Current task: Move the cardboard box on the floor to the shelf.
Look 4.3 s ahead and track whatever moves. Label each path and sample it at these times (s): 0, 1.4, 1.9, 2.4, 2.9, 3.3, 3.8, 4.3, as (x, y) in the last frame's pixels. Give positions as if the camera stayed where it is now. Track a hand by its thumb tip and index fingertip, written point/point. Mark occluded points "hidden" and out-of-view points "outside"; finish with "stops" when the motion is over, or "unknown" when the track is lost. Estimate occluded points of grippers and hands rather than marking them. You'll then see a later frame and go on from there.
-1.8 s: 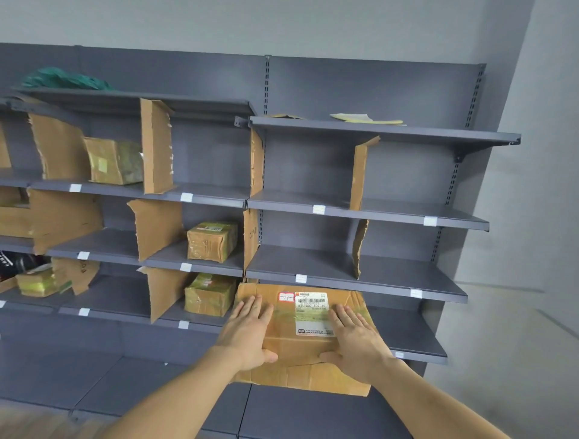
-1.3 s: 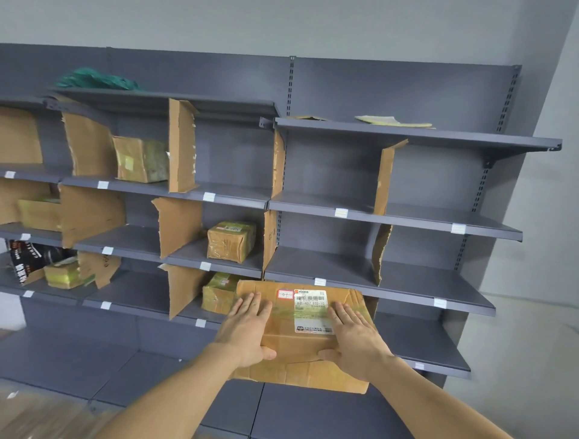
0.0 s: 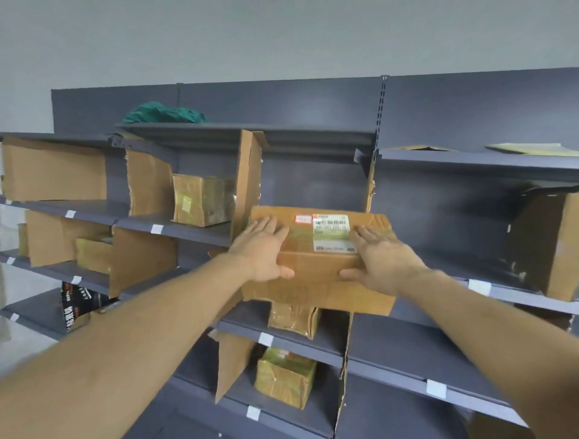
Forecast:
wide brown cardboard box: (318, 259) (302, 216) (302, 215) (293, 211) (291, 215) hidden hidden hidden
left hand: (296, 268)/(289, 218) (290, 215)/(288, 199) (292, 214)/(290, 195) (291, 211)/(295, 190) (364, 270)/(364, 258) outside unknown
right hand: (338, 268)/(349, 225) (311, 213)/(323, 202) (315, 215)/(327, 202) (319, 215)/(335, 194) (402, 275)/(429, 258) outside unknown

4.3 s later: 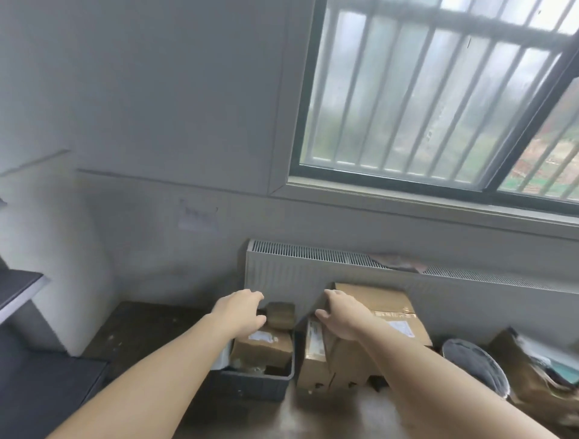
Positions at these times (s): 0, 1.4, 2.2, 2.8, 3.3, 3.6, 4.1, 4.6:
small yellow-taped cardboard box: (281, 316) (280, 309) (278, 309) (252, 241) (210, 174) (140, 155) outside outside
left hand: (264, 313)/(264, 292) (269, 319)/(271, 309) (275, 306)/(263, 292) (254, 254)/(236, 229) (212, 196)/(179, 155) (151, 191)/(85, 139) outside unknown
right hand: (315, 308)/(326, 286) (286, 316)/(291, 307) (284, 308)/(288, 301) (259, 248)/(266, 235) (221, 175)/(223, 170) (144, 164)/(164, 133) outside outside

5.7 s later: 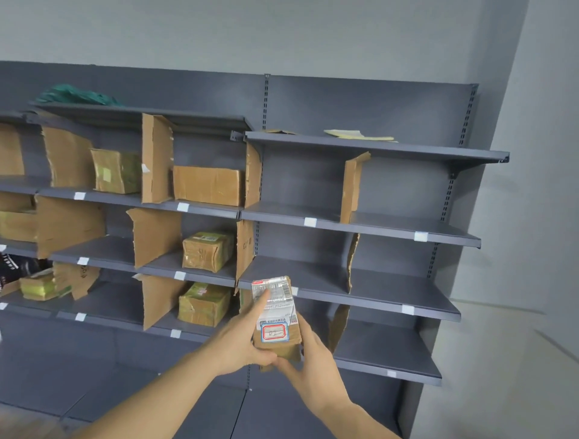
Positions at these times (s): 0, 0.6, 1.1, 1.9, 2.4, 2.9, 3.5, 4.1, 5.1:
small yellow-taped cardboard box: (276, 319) (268, 318) (259, 284) (282, 203) (289, 198) (295, 199) (289, 194) hidden hidden
left hand: (277, 359)/(269, 286) (267, 338)/(265, 285) (258, 300)/(257, 255) (281, 215)/(278, 185) (288, 200)/(290, 192) (294, 198)/(294, 184) (292, 197)/(293, 183) (371, 311)/(379, 315) outside
right hand: (267, 355)/(287, 307) (269, 341)/(276, 298) (253, 302)/(263, 265) (280, 214)/(287, 191) (286, 200)/(295, 187) (292, 201)/(305, 190) (307, 208)/(319, 203) (406, 328)/(424, 331) outside

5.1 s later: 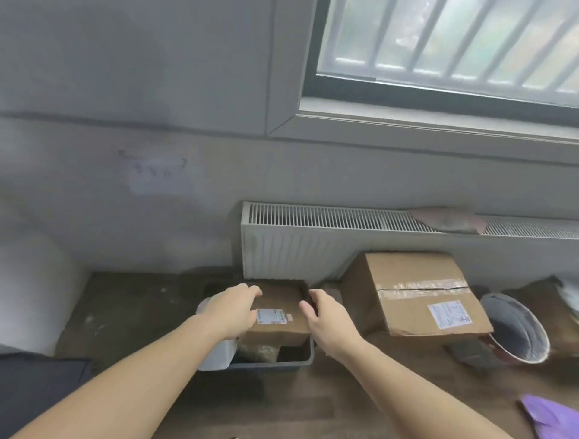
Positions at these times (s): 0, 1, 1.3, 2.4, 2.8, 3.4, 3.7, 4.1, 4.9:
cardboard box labeled 0448: (274, 315) (272, 311) (272, 310) (275, 307) (276, 309) (272, 308) (261, 305) (252, 266) (107, 148)
left hand: (257, 306)/(263, 287) (263, 338)/(265, 313) (260, 330)/(265, 313) (270, 315)/(271, 315) (284, 305)/(283, 310) (298, 310)/(294, 290) (250, 329)/(267, 278) (231, 313)/(250, 249) (151, 327)/(181, 190)
right hand: (302, 300)/(310, 288) (289, 335)/(297, 322) (291, 333)/(299, 319) (262, 339)/(275, 310) (272, 323)/(286, 302) (271, 322)/(287, 307) (270, 329)/(289, 291) (277, 316)/(290, 252) (256, 256)/(237, 217)

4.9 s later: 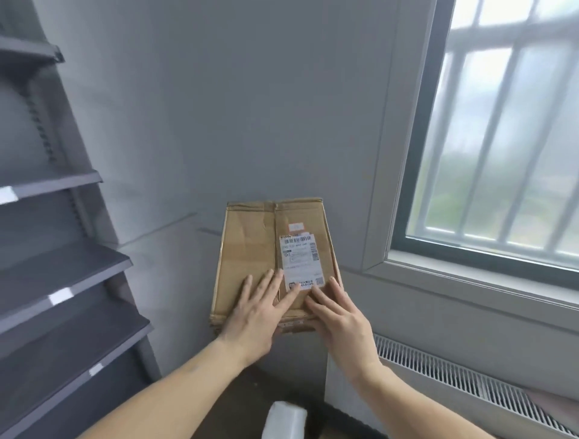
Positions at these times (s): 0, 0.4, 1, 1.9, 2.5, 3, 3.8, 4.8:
cardboard box labeled 0448: (274, 264) (255, 250) (252, 249) (87, 318) outside hidden hidden hidden
left hand: (263, 334)/(291, 282) (244, 309)/(268, 284) (237, 320)/(260, 278) (101, 352)/(97, 293) outside unknown
right hand: (311, 321)/(307, 298) (279, 319)/(283, 266) (285, 321)/(285, 270) (114, 341)/(105, 281) outside unknown

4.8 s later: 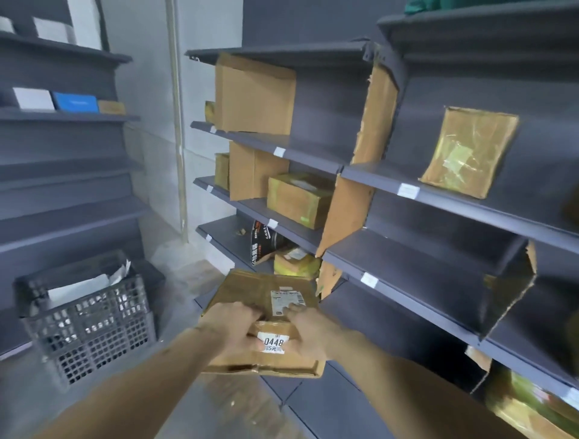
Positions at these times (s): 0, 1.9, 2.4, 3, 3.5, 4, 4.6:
cardboard box labeled 0448: (267, 321) (225, 242) (254, 274) (324, 381) outside hidden hidden
left hand: (265, 343)/(265, 320) (217, 249)/(227, 241) (243, 282)/(261, 274) (306, 398)/(345, 372) outside unknown
right hand: (286, 338)/(284, 303) (223, 250)/(238, 250) (249, 285)/(268, 278) (320, 418)/(347, 397) outside unknown

